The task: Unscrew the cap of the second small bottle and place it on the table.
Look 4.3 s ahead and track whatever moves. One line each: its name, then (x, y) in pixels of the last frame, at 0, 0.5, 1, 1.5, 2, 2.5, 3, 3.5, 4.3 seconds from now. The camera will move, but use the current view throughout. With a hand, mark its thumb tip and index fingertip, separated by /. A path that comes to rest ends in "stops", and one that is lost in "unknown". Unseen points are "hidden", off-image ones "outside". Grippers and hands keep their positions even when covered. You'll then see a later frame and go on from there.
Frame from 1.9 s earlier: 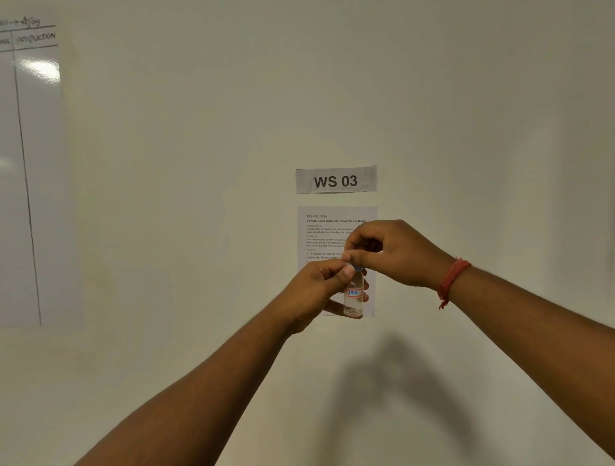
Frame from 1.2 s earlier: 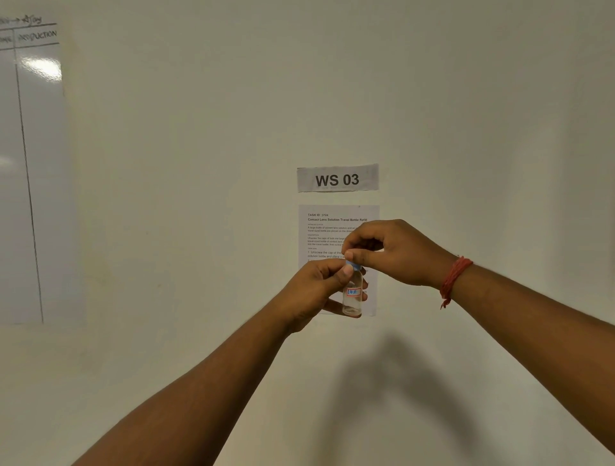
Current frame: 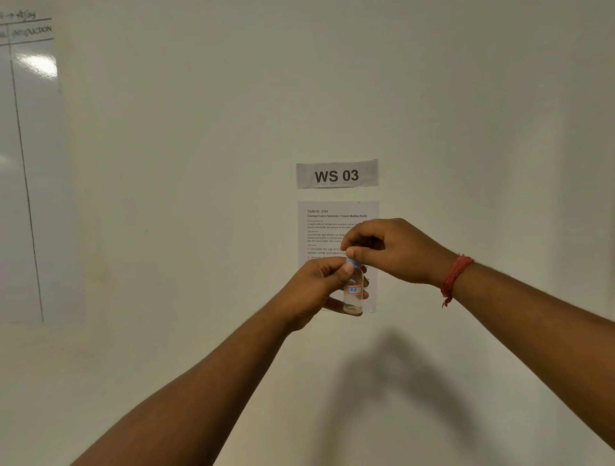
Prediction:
small clear bottle: (354, 290) (353, 293) (354, 294) (353, 294) (354, 296) (356, 297) (357, 305) (356, 379) outside
small blue cap: (354, 259) (353, 261) (353, 261) (353, 262) (354, 263) (357, 263) (364, 268) (375, 351) outside
left hand: (352, 262)/(364, 275) (350, 263)/(363, 276) (350, 265)/(363, 277) (353, 266)/(364, 279) (352, 268)/(364, 283) (355, 268)/(366, 281) (355, 280)/(367, 287) (352, 357)/(364, 358) outside
right hand: (348, 250)/(344, 248) (352, 250)/(344, 248) (352, 251)/(345, 251) (353, 253)/(348, 254) (352, 257)/(348, 256) (360, 258)/(348, 255) (365, 262)/(360, 258) (376, 349)/(368, 340) outside

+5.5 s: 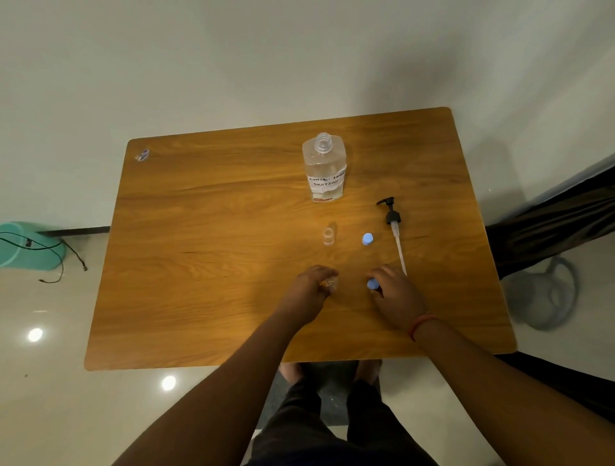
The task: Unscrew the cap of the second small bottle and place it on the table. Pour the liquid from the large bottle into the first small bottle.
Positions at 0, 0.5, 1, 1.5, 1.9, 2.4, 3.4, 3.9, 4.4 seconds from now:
large clear bottle labeled contact lens solution: (325, 169) (325, 169) (325, 169) (325, 169) (325, 167) (330, 167) outside hidden hidden
small clear bottle: (329, 236) (329, 236) (329, 236) (329, 236) (329, 236) (324, 234) outside hidden hidden
left hand: (328, 287)/(335, 271) (331, 293)/(323, 263) (316, 245)/(314, 224) (328, 239)/(329, 216) (328, 239)/(333, 223) (323, 237)/(328, 222) outside unknown
right hand: (372, 287)/(367, 275) (364, 285)/(371, 268) (361, 204)/(371, 182) (332, 180)/(344, 124) (329, 179)/(329, 139) (333, 175)/(338, 139) unknown

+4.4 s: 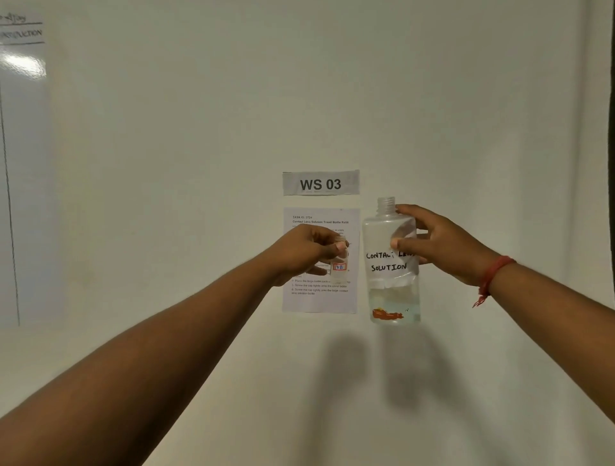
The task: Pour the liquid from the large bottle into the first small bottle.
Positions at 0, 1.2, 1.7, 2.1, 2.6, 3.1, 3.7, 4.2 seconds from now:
large clear bottle labeled contact lens solution: (391, 263) (388, 264) (382, 258) (378, 253) (374, 250) (371, 251) stops
small clear bottle: (339, 262) (329, 276) (330, 278) (330, 279) (327, 279) (326, 282) stops
left hand: (342, 245)/(347, 248) (333, 260)/(335, 262) (332, 263)/(335, 265) (333, 264)/(336, 264) (330, 265)/(335, 265) (330, 267)/(334, 268) stops
right hand: (391, 243)/(391, 210) (368, 262)/(344, 228) (367, 260)/(343, 227) (367, 259)/(340, 228) (364, 257)/(336, 228) (364, 257)/(334, 234) (363, 257)/(331, 234) (362, 258)/(330, 236)

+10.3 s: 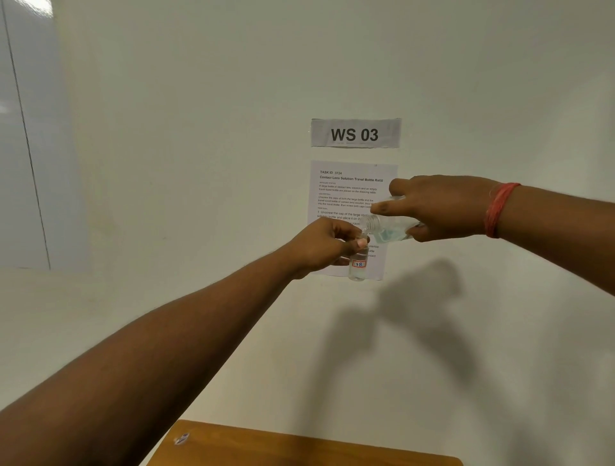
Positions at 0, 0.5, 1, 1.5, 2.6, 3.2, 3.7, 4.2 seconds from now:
large clear bottle labeled contact lens solution: (414, 224) (418, 223) (420, 225) (424, 225) (426, 226) (416, 289) (371, 390) outside
small clear bottle: (358, 259) (361, 260) (363, 262) (366, 263) (366, 265) (359, 287) (336, 381) outside
left hand: (362, 243)/(366, 242) (365, 243)/(369, 242) (366, 245)/(369, 244) (368, 245)/(373, 245) (369, 247)/(375, 248) (362, 269)/(364, 267) (339, 367)/(341, 364) outside
right hand: (405, 229)/(368, 203) (409, 228)/(370, 202) (412, 230)/(373, 204) (415, 231)/(375, 204) (415, 234)/(375, 205) (407, 283)/(390, 238) (370, 386)/(372, 340) outside/(350, 433)

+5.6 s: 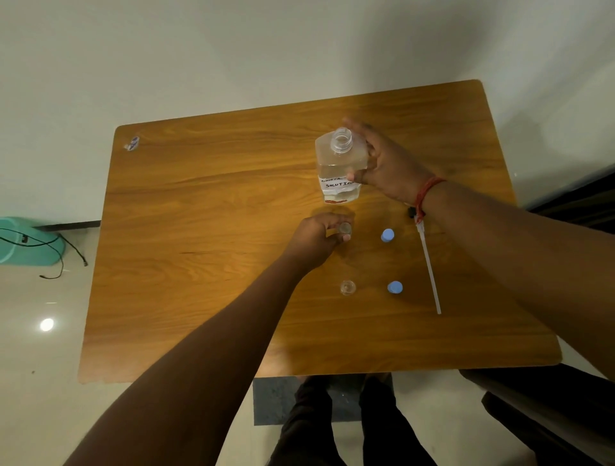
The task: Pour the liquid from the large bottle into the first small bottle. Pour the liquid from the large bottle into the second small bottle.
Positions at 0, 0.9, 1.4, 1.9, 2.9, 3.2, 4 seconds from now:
left hand: (345, 236)/(348, 219) (330, 289)/(330, 257) (348, 296)/(351, 273) (343, 286)/(345, 272) unknown
right hand: (347, 179)/(345, 123) (356, 185)/(376, 125) (341, 184)/(350, 127) (347, 168)/(357, 120) unknown

